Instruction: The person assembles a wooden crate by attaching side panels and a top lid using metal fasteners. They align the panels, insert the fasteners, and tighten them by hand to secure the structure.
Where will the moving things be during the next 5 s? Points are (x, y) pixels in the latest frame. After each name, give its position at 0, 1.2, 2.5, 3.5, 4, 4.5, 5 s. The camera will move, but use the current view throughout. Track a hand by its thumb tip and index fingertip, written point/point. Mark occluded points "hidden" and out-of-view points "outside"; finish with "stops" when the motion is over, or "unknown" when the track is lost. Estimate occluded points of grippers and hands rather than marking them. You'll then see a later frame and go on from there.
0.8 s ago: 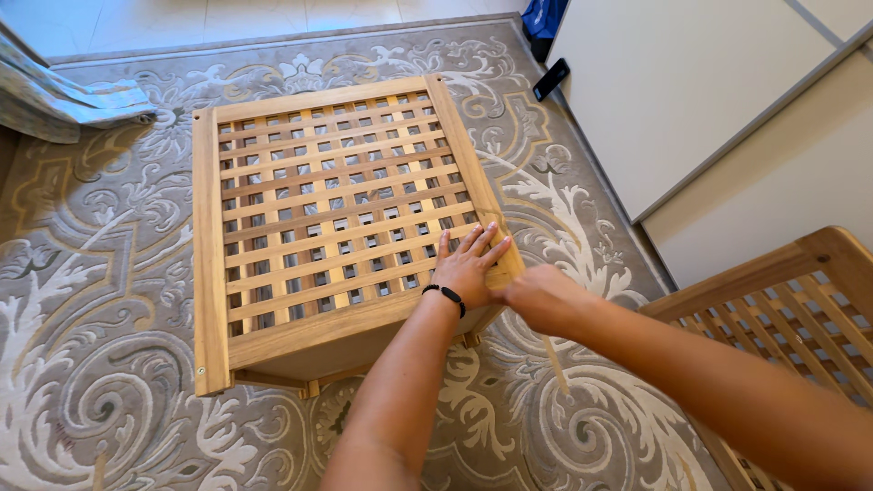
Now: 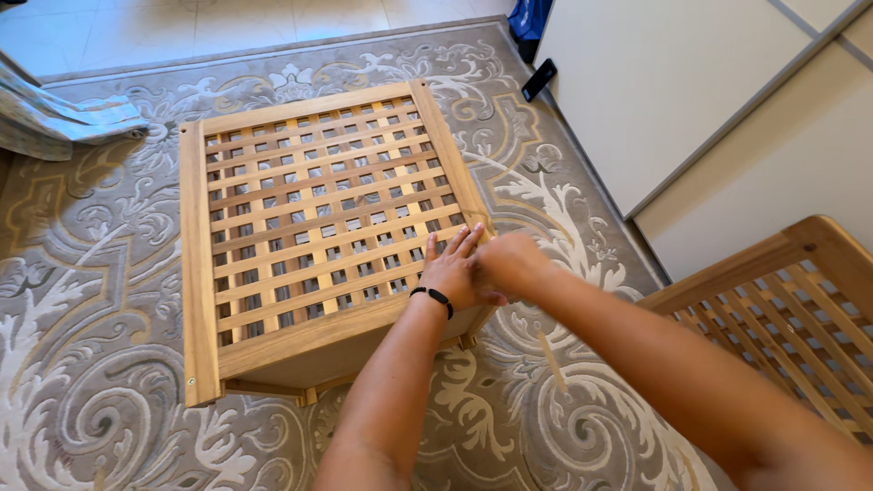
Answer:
small metal hex key: hidden (518, 268) (517, 265) (515, 282) (514, 292) (515, 280) (516, 268)
right hand: (506, 290)/(495, 277) (530, 245)/(530, 239) (502, 237)/(507, 232) (507, 295)/(518, 295) (500, 277)/(489, 260) (503, 288)/(506, 286) (496, 239)/(494, 234)

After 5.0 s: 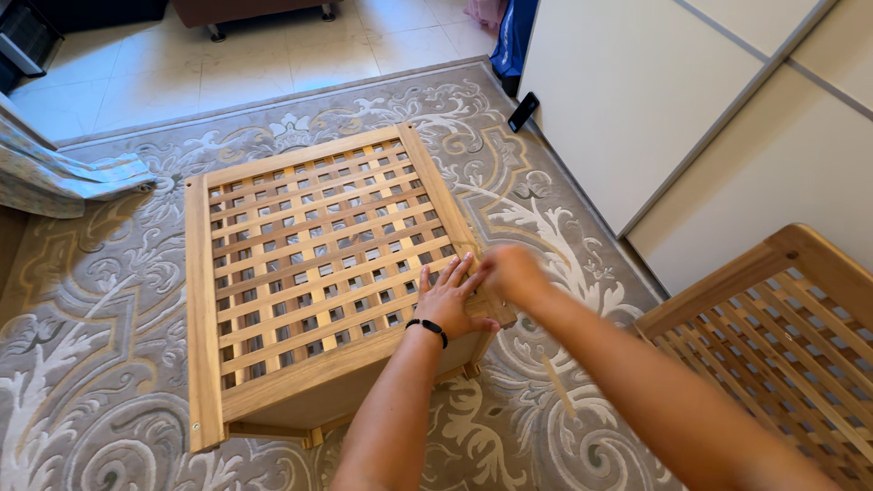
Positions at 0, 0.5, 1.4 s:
right hand: (483, 274)/(481, 269) (524, 271)/(521, 272) (513, 292)/(524, 289)

